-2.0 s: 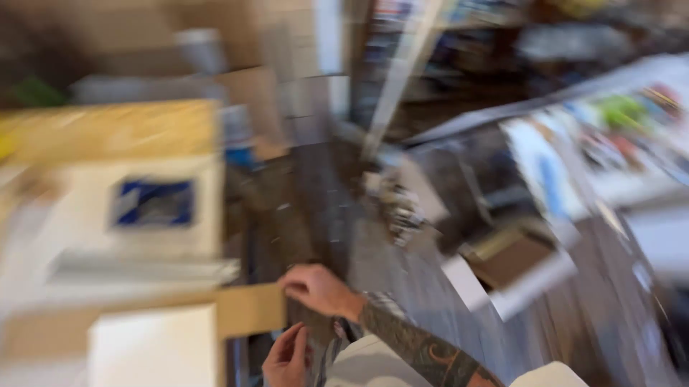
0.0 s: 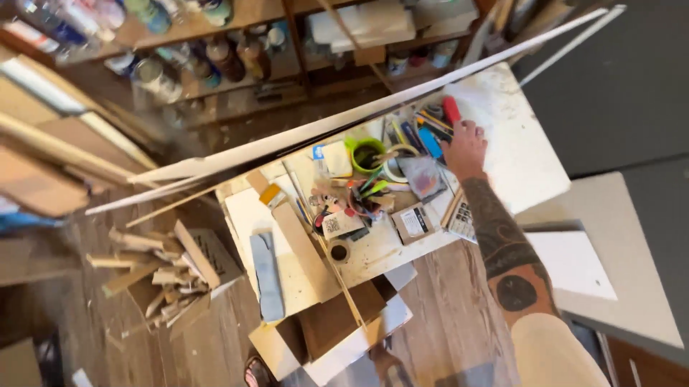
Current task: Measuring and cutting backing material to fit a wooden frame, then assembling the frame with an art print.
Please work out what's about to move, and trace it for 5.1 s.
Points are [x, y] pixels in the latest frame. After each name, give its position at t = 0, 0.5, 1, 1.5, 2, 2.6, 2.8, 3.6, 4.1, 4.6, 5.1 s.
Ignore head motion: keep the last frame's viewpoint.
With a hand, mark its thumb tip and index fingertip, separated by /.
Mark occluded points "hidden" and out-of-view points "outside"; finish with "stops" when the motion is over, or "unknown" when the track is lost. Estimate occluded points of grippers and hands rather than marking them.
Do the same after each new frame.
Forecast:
yellow and black utility knife: [435, 123] [458, 161] outside outside outside outside outside outside outside outside outside
right hand: [442, 147]/[454, 131] [441, 185]/[457, 169] outside outside outside outside outside outside outside outside outside

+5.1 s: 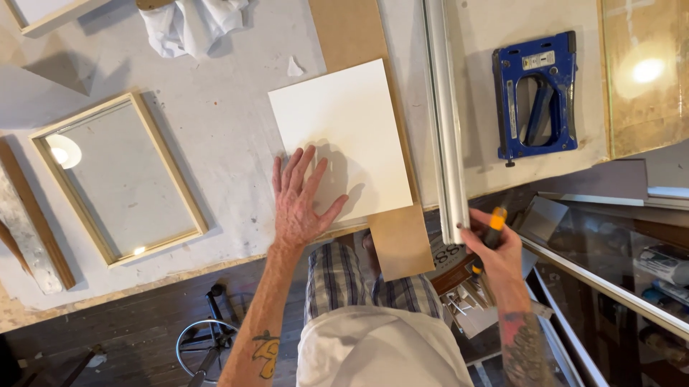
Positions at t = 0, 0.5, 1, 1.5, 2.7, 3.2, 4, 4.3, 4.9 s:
yellow and black utility knife: [493, 230] [461, 274] [468, 300] [523, 312] [428, 241] [428, 239] [435, 267] stops
aluminium straightedge: [446, 118] [395, 134] [374, 169] [388, 206] [380, 136] stops
left hand: [349, 193]/[329, 158] [409, 139]/[391, 110] [401, 157]/[404, 130] [402, 231]/[391, 235] [393, 158]/[385, 129] [400, 156]/[390, 106] [404, 160]/[384, 98] stops
right hand: [458, 236]/[470, 215] [429, 282]/[435, 255] [431, 300]/[434, 290] [487, 288]/[497, 274] [411, 238]/[419, 230] [410, 235]/[423, 225] [419, 258]/[421, 252] stops

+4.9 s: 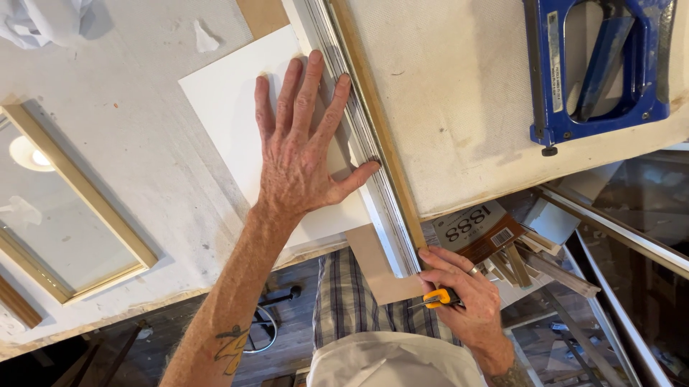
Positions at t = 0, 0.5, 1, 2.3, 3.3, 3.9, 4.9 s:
left hand: [382, 164]/[347, 80] [386, 165]/[347, 78] [387, 166]/[348, 77] [387, 167]/[347, 76] [388, 167]/[346, 76] [389, 169]/[344, 78] [390, 192]/[344, 74]

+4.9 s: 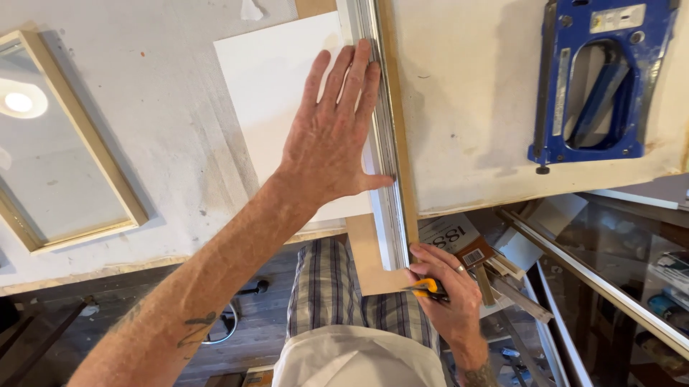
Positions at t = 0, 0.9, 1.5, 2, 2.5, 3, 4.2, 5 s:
yellow and black utility knife: [430, 287] [452, 165] [406, 62] [395, 58] [396, 64] [402, 92] [412, 189] [422, 254]
aluminium straightedge: [378, 120] [381, 114] [377, 107] [380, 105] [383, 108] [384, 108] [385, 112] [387, 115]
left hand: [393, 185]/[375, 66] [396, 189]/[383, 63] [392, 183]/[388, 59] [397, 180]/[389, 61] [396, 179]/[387, 60] [393, 173]/[387, 55] [399, 185]/[382, 58] [392, 189]/[378, 59]
right hand: [407, 275]/[412, 268] [440, 200]/[468, 139] [397, 90]/[420, 14] [393, 95]/[411, 18] [402, 108]/[414, 32] [406, 130]/[420, 60] [414, 221]/[426, 164] [423, 284]/[434, 235]

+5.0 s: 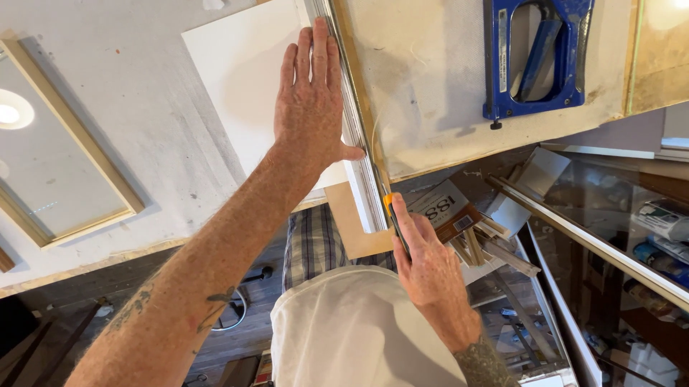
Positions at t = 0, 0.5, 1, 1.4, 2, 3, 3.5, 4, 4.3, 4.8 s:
yellow and black utility knife: [393, 215] [434, 150] [413, 62] [415, 72] stops
aluminium straightedge: [347, 91] [345, 84] [337, 98] [341, 100] [355, 95] [348, 75] stops
red art print with white back: [274, 99] [274, 99] [274, 99] [273, 114] [273, 123] [317, 307] [271, 324] [44, 271] [31, 192] [20, 161]
left hand: [361, 160]/[333, 40] [364, 158]/[334, 35] [304, 124]/[250, 68] [254, 151]/[214, 132] [222, 143]/[226, 135] outside outside outside outside outside
right hand: [395, 241]/[399, 196] [426, 183]/[450, 137] [385, 114]/[416, 78] [351, 228]/[383, 190] [374, 223]/[401, 185] [282, 275]/[254, 246] [252, 287]/[225, 256] [142, 216]/[144, 180] [81, 170]/[79, 127] [68, 151]/[63, 104]

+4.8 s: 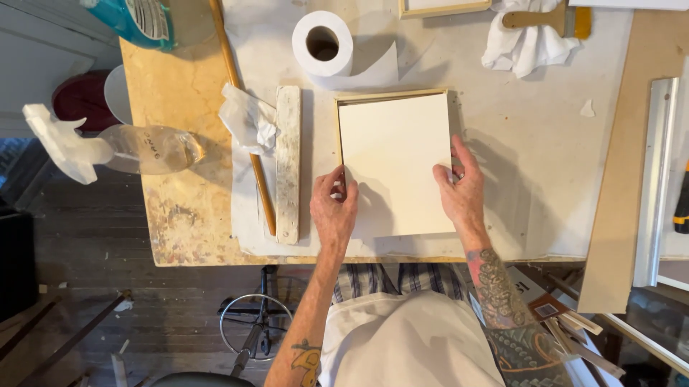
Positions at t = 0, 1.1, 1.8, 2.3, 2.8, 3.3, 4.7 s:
aluminium straightedge: [656, 181] [656, 181] [656, 181] [656, 181] [656, 181] [656, 181] [626, 186]
red art print with white back: [396, 166] [397, 164] [461, 179] [601, 226] [636, 268] [592, 198] [590, 186]
left hand: [354, 183]/[343, 169] [353, 180]/[342, 167] [404, 185]/[397, 173] [665, 264]/[671, 272] [569, 132]/[589, 113] [543, 169]/[514, 166] [564, 180]/[568, 159]
right hand: [436, 170]/[455, 139] [426, 169]/[450, 138] [507, 199]/[525, 175] [614, 296]/[622, 284] [676, 338]/[673, 323] [654, 244]/[654, 228] [644, 268]/[643, 254]

